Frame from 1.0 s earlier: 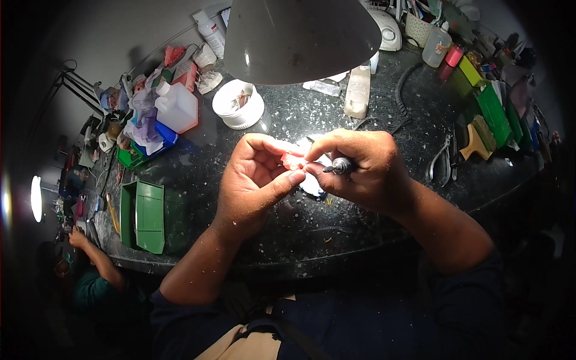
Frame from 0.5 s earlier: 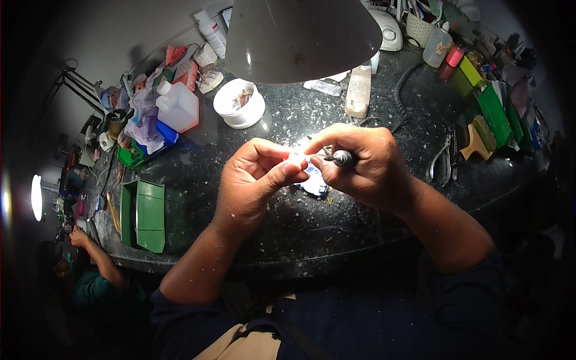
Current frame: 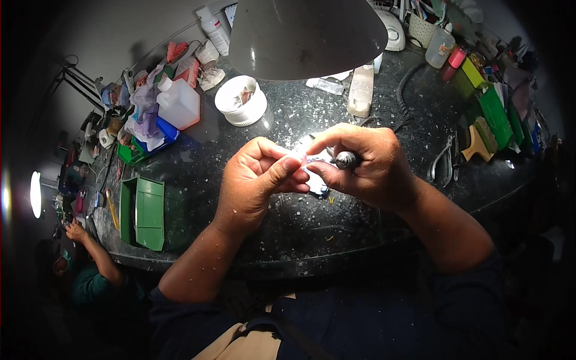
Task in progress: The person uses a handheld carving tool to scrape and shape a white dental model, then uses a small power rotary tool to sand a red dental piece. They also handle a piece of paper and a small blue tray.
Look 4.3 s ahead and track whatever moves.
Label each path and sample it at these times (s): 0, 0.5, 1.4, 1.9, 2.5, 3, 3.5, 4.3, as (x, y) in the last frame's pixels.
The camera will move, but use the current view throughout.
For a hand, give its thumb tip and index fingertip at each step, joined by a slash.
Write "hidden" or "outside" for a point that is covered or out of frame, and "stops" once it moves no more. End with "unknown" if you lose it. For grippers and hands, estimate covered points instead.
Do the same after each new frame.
handheld rotary tool: (345, 160) (348, 157) (346, 156) (359, 139) (351, 150) (350, 152) (354, 148) (358, 116)
left hand: (288, 156)/(288, 154) (287, 156)/(290, 152) (302, 168)/(295, 154) (292, 160)/(291, 153) (285, 155)/(289, 153) (286, 149)/(297, 154) (280, 145)/(298, 153) (284, 150)/(286, 148)
right hand: (320, 167)/(318, 151) (318, 163)/(317, 147) (318, 162)/(320, 148) (327, 142)/(330, 134) (325, 158)/(323, 143) (320, 159)/(318, 142) (320, 155)/(317, 144) (349, 117)/(352, 105)

